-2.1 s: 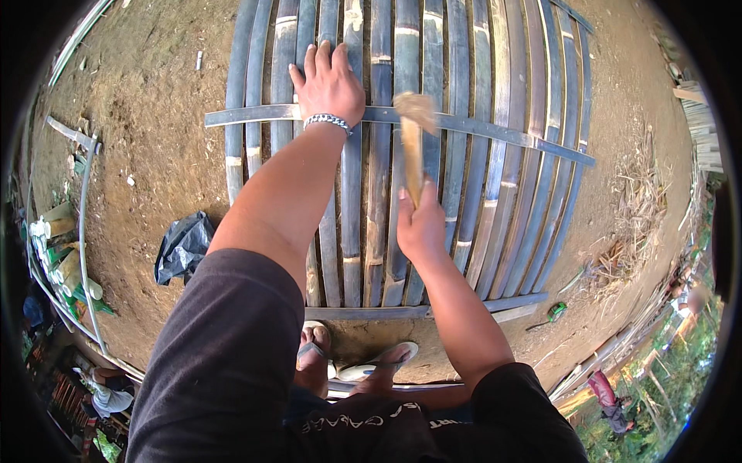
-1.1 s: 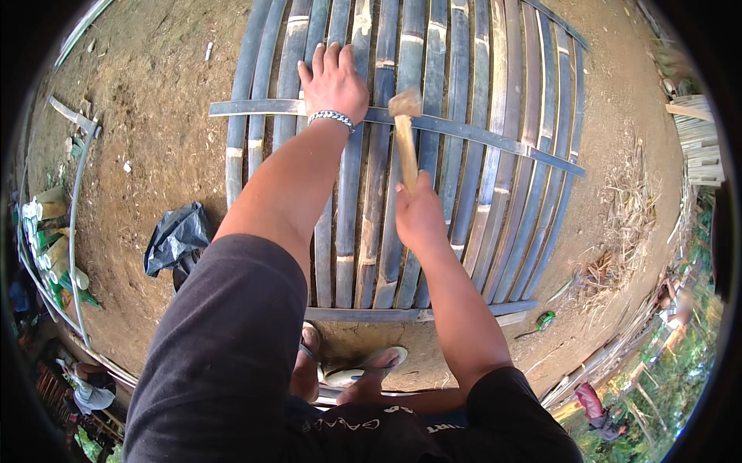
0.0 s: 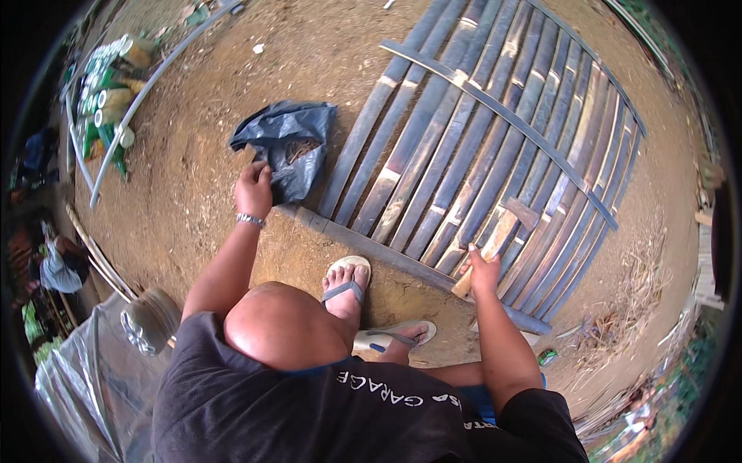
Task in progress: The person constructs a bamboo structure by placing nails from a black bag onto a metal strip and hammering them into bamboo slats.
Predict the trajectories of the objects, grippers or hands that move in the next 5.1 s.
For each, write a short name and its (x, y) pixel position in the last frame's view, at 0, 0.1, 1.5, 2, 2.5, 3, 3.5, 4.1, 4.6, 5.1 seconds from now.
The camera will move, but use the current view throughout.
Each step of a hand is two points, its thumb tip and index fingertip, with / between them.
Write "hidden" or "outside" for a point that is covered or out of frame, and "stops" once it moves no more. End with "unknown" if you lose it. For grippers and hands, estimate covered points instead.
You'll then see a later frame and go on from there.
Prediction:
wooden-handled hatchet: (502, 235) (503, 236) (498, 235) (493, 234) (492, 231) (491, 231) (489, 232) (490, 233) (490, 232) (499, 182)
small nail: hidden hidden hidden hidden (475, 109) (477, 92) (488, 97) (490, 102) stops
left hand: (267, 165)/(267, 162) (272, 163)/(270, 159) (278, 159)/(276, 159) (325, 138)/(323, 129) (477, 111)/(475, 107) (479, 95)/(476, 88) (486, 99)/(489, 90) (490, 101)/(486, 99) stops
right hand: (471, 245)/(480, 248) (472, 245)/(482, 247) (467, 248)/(477, 252) (464, 248)/(472, 252) (464, 247)/(471, 252) (464, 249)/(470, 252) (463, 250)/(469, 253) (463, 250)/(469, 253) (463, 250)/(470, 253) (477, 218)/(491, 211)

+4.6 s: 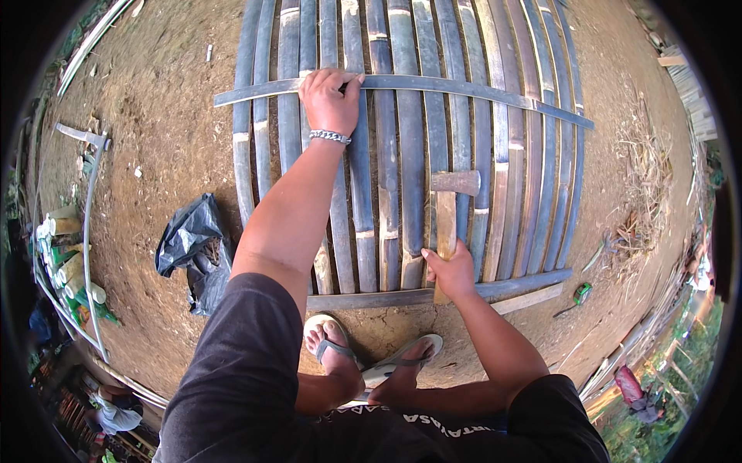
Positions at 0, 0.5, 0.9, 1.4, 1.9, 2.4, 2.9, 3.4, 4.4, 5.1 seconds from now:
wooden-handled hatchet: (446, 214) (420, 163) (384, 98) (405, 99) (508, 226) (509, 276) (510, 270) (513, 275) (382, 94) (468, 61)
left hand: (359, 79)/(353, 81) (361, 79)/(357, 81) (360, 81)/(356, 82) (359, 82)/(355, 81) (308, 96)/(304, 77) (306, 90)/(302, 76) (307, 82)/(300, 68) (312, 70)/(301, 58) (318, 43)/(306, 26) (318, 41)/(308, 25)
right hand: (424, 251)/(436, 247) (414, 218)/(429, 198) (402, 151)/(413, 118) (411, 159)/(427, 133) (472, 261)/(489, 256) (480, 283)/(490, 281) (479, 280)/(489, 276) (478, 293)/(489, 288) (396, 148)/(409, 125) (428, 126)/(446, 104)

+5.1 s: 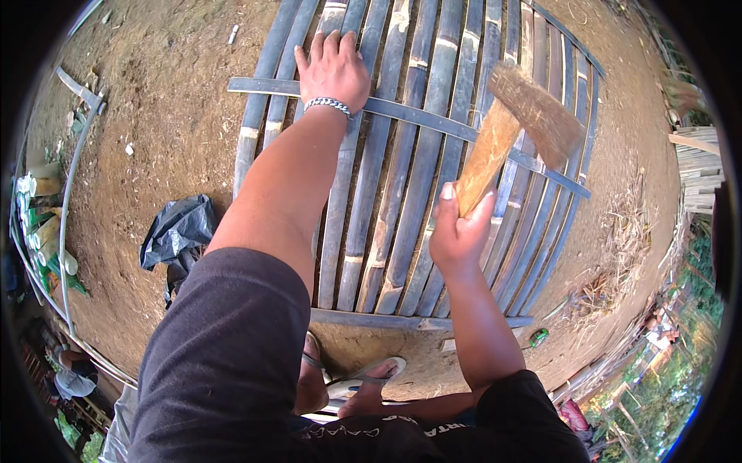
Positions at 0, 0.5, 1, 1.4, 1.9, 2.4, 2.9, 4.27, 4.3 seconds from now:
wooden-handled hatchet: (503, 133) (511, 110) (515, 105) (516, 103) (514, 99) (511, 100) (514, 104) (499, 107) (500, 109)
small nail: hidden hidden hidden hidden hidden (193, 239) (196, 251) (374, 93) (376, 93)
left hand: (354, 55)/(348, 33) (359, 53)/(350, 33) (302, 316)/(302, 306) (197, 245)/(197, 239) (198, 241)/(198, 235) (197, 249)/(190, 240) (193, 257)/(184, 256) (376, 93)/(370, 89) (375, 92)/(369, 89)
right hand: (446, 187)/(468, 166) (477, 123)/(493, 121) (482, 117)/(496, 116) (485, 112)/(498, 113) (483, 113)/(502, 111) (481, 113)/(496, 112) (477, 115)/(492, 114) (470, 115)/(482, 118) (470, 115)/(482, 118)

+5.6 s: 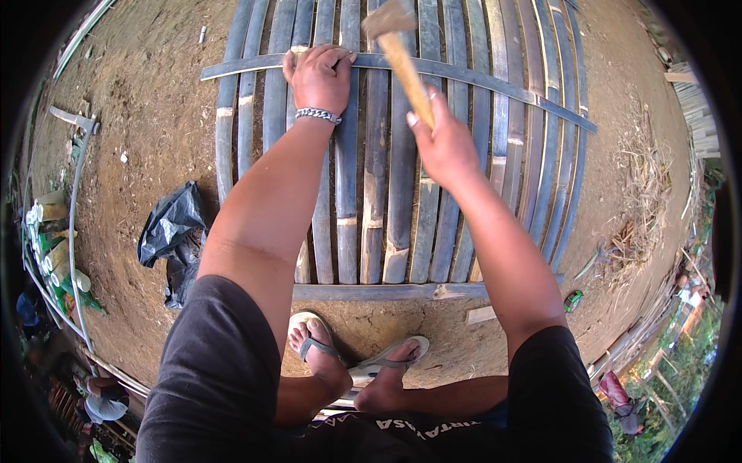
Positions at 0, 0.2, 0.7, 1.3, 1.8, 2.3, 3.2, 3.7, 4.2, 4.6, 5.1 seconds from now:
wooden-handled hatchet: (399, 58) (386, 59) (390, 67) (414, 84) (386, 70) (459, 34) (400, 72) (445, 187) (447, 183) stops
left hand: (349, 57)/(345, 56) (350, 56)/(348, 55) (349, 58)/(347, 56) (315, 17)/outside (312, 21)/(305, 3) (309, 24)/(303, 5) (311, 23)/(305, 5) (272, 40)/(262, 21) (184, 249)/(186, 247) (203, 234)/(199, 229) (200, 231)/(201, 228)
right hand: (415, 113)/(432, 84) (408, 122)/(416, 84) (412, 125)/(421, 92) (424, 140)/(435, 109) (410, 126)/(413, 92) (423, 111)/(435, 82) (408, 130)/(425, 118) (424, 233)/(434, 228) (420, 226)/(436, 218) (420, 222)/(448, 208) (415, 224)/(436, 215)

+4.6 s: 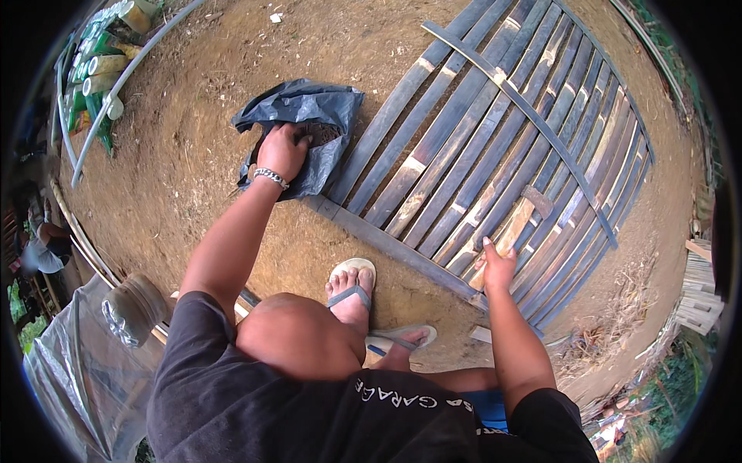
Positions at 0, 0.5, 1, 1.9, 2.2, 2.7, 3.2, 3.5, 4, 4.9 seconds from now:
wooden-handled hatchet: (517, 226) (518, 223) (506, 217) (504, 214) (508, 217) (509, 218) (510, 215) (532, 125) (533, 128) (537, 132)
small nail: hidden hidden hidden (435, 168) (495, 108) (507, 88) (509, 95) (510, 96) (511, 98) hidden
left hand: (305, 139)/(300, 131) (302, 133)/(300, 132) (267, 138)/(269, 133) (430, 165)/(426, 159) (493, 110)/(483, 104) (505, 88)/(502, 86) (508, 93)/(505, 91) (507, 93)/(505, 92) (504, 90)/(505, 88) (494, 57)/(502, 37)
right hand: (484, 239)/(501, 241) (481, 239)/(492, 242) (475, 234)/(485, 239) (473, 230)/(480, 238) (476, 233)/(484, 242) (479, 236)/(488, 246) (480, 234)/(486, 236) (507, 167)/(526, 161) (509, 164)/(527, 155) (508, 159)/(525, 151)

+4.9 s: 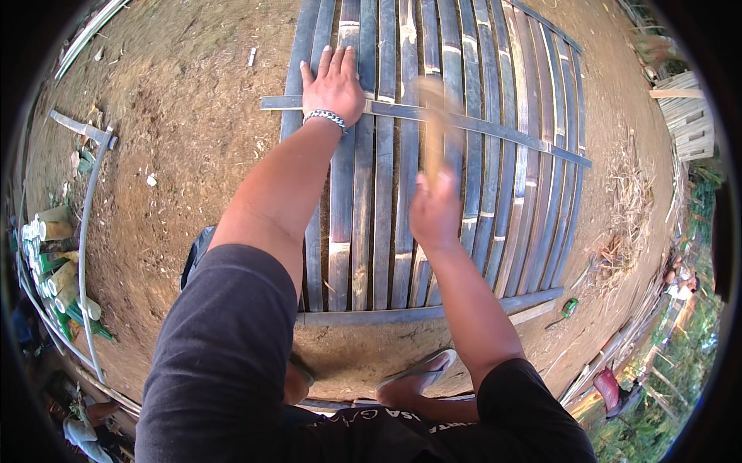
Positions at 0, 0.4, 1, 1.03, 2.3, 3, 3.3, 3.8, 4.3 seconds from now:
wooden-handled hatchet: (435, 130) (495, 173) (421, 116) (433, 115) (446, 224) (448, 219) (439, 222) stops
small nail: hidden hidden hidden hidden hidden hidden hidden (301, 184) (357, 99)
left hand: (350, 76)/(346, 48) (350, 76)/(347, 47) (351, 73)/(346, 45) (351, 73)/(345, 45) (242, 268)/(241, 256) (239, 271)/(241, 263) (229, 276)/(229, 272) (297, 192)/(298, 181) (359, 102)/(353, 99)
right hand: (421, 180)/(434, 158) (427, 182)/(439, 169) (417, 177)/(433, 161) (417, 176)/(434, 159) (417, 248)/(446, 235) (414, 247)/(442, 236) (409, 248)/(429, 238) (407, 251)/(422, 243) (402, 255)/(417, 247)

